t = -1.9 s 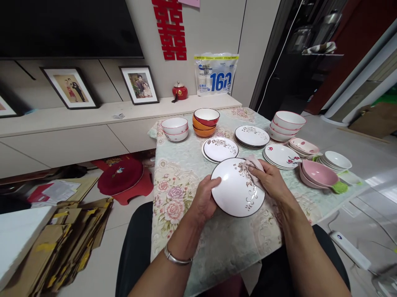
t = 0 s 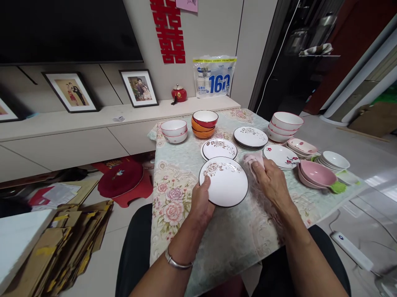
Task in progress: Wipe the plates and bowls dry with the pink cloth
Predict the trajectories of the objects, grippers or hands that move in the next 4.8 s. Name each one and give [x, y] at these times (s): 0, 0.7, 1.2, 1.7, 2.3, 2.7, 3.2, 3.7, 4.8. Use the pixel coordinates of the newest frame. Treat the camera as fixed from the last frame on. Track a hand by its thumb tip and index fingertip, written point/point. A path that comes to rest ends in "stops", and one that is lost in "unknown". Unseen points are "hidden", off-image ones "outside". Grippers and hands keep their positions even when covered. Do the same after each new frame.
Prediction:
white floral plate with dark rim: [224, 181] [234, 196] [234, 197] [236, 198] [235, 197] [235, 196] [232, 189] [236, 195] [226, 179]
pink cloth: [253, 162] [220, 185] [219, 189] [219, 190] [219, 193] [232, 174] [223, 200] [249, 168] hidden
left hand: [211, 175]/[211, 173] [213, 174]/[224, 176] [212, 175]/[225, 178] [213, 175]/[225, 178] [212, 174]/[224, 180] [213, 176]/[225, 178] [214, 176]/[221, 177] [224, 179]/[222, 176] [212, 174]/[210, 170]
right hand: [253, 163]/[250, 169] [222, 189]/[223, 194] [223, 187]/[218, 190] [223, 185]/[220, 188] [223, 192]/[219, 194] [236, 178]/[233, 177] [226, 202]/[222, 203] [252, 167]/[249, 167] [237, 171]/[233, 178]

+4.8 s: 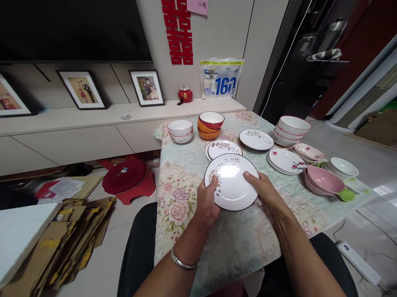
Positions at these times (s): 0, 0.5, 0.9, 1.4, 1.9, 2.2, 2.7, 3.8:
white floral plate with dark rim: [232, 181] [221, 174] [236, 165] [257, 141] [259, 140] [257, 138] stops
white floral plate with dark rim: [225, 148] [225, 148] [225, 148] [225, 148] [225, 148] [225, 148] [225, 148] [214, 146]
left hand: [219, 175]/[216, 171] [209, 171]/[208, 166] [212, 167]/[223, 166] [230, 178]/[228, 176] stops
right hand: [244, 174]/[239, 180] [241, 177]/[242, 185] [252, 168]/[255, 174] [268, 149]/[269, 148] [266, 147]/[267, 146] [264, 146]/[266, 146] [261, 147]/[259, 150] [237, 160]/[241, 160]

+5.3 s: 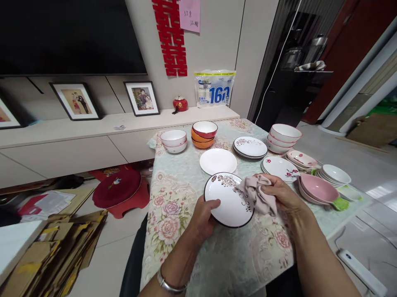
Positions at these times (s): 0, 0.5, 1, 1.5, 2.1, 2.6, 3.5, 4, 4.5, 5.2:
white floral plate with dark rim: [229, 200] [230, 203] [231, 206] [231, 207] [232, 209] [233, 209] [235, 214] [233, 204] [238, 213] [232, 202]
pink cloth: [260, 193] [240, 195] [234, 196] [236, 195] [233, 196] [237, 197] [224, 185] [248, 195] [219, 197] [251, 196]
left hand: [222, 203]/[222, 189] [225, 210]/[223, 186] [227, 212]/[226, 186] [227, 212]/[226, 185] [228, 213]/[228, 186] [228, 213]/[227, 185] [228, 216]/[230, 191] [227, 212]/[226, 187] [228, 218]/[231, 194] [227, 215]/[225, 186]
right hand: [260, 191]/[254, 181] [239, 186]/[237, 182] [229, 188]/[227, 188] [230, 186]/[229, 186] [227, 187]/[229, 189] [229, 187]/[231, 189] [226, 186]/[219, 180] [244, 181]/[241, 181] [223, 193]/[212, 191] [246, 180]/[244, 184]

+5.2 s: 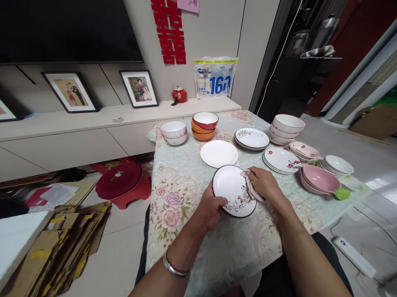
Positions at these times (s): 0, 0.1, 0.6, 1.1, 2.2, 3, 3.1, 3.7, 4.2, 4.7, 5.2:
white floral plate with dark rim: [234, 191] [236, 193] [244, 204] [245, 207] [247, 211] [239, 198] [241, 200] [239, 199] [233, 192] [234, 195] [235, 196]
pink cloth: [252, 186] [249, 186] [225, 191] [228, 181] [223, 192] [241, 181] [234, 180] [240, 181] [219, 181] [226, 190] [227, 193]
left hand: [229, 204]/[226, 176] [229, 206]/[227, 176] [232, 213]/[237, 187] [232, 216]/[238, 189] [234, 218]/[239, 203] [232, 212]/[235, 181] [233, 213]/[237, 184] [230, 212]/[234, 179] [224, 207]/[228, 183] [226, 209]/[231, 184] [226, 210]/[232, 185]
right hand: [247, 171]/[245, 175] [244, 170]/[240, 170] [228, 180]/[220, 179] [231, 177]/[225, 171] [222, 182]/[220, 185] [239, 169]/[239, 166] [230, 175]/[228, 163] [244, 165]/[245, 156] [222, 192]/[212, 183] [224, 190]/[217, 185] [225, 188]/[219, 185]

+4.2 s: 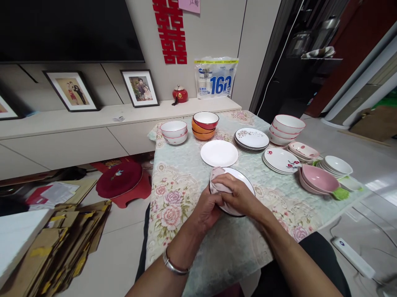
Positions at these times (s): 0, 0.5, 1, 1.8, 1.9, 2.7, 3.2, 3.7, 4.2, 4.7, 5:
white floral plate with dark rim: [233, 191] [233, 194] [234, 195] [236, 193] [237, 192] [240, 201] [241, 201] [237, 197] [238, 198] stops
pink cloth: [218, 180] [226, 190] [226, 192] [247, 177] [245, 175] [231, 180] [246, 188] [237, 182] [241, 186] [240, 188] [246, 188]
left hand: [224, 206]/[228, 182] [226, 208]/[231, 183] [226, 209]/[232, 184] [228, 205]/[230, 177] [228, 206]/[230, 178] [229, 210]/[235, 186] [230, 209]/[237, 181] [229, 210]/[233, 183] [227, 210]/[234, 185] [228, 211]/[235, 184] [229, 206]/[231, 181]
right hand: [222, 191]/[212, 182] [224, 189]/[217, 184] [225, 187]/[219, 184] [243, 174]/[242, 171] [240, 174]/[239, 172] [231, 178]/[228, 173] [238, 174]/[236, 171] [233, 176]/[230, 172] [235, 178]/[234, 175] [234, 178]/[232, 176] [241, 175]/[241, 175]

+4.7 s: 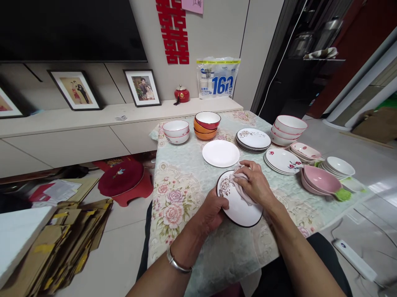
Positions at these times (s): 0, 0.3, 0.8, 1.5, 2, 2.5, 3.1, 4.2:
pink cloth: [242, 188] [248, 187] [234, 189] [229, 195] [232, 193] [236, 192] [234, 196] [251, 184]
right hand: [235, 178]/[234, 176] [242, 175]/[243, 174] [230, 179]/[228, 177] [224, 187]/[221, 184] [229, 184]/[227, 181] [233, 180]/[232, 178] [231, 184]/[230, 182] [245, 171]/[243, 173]

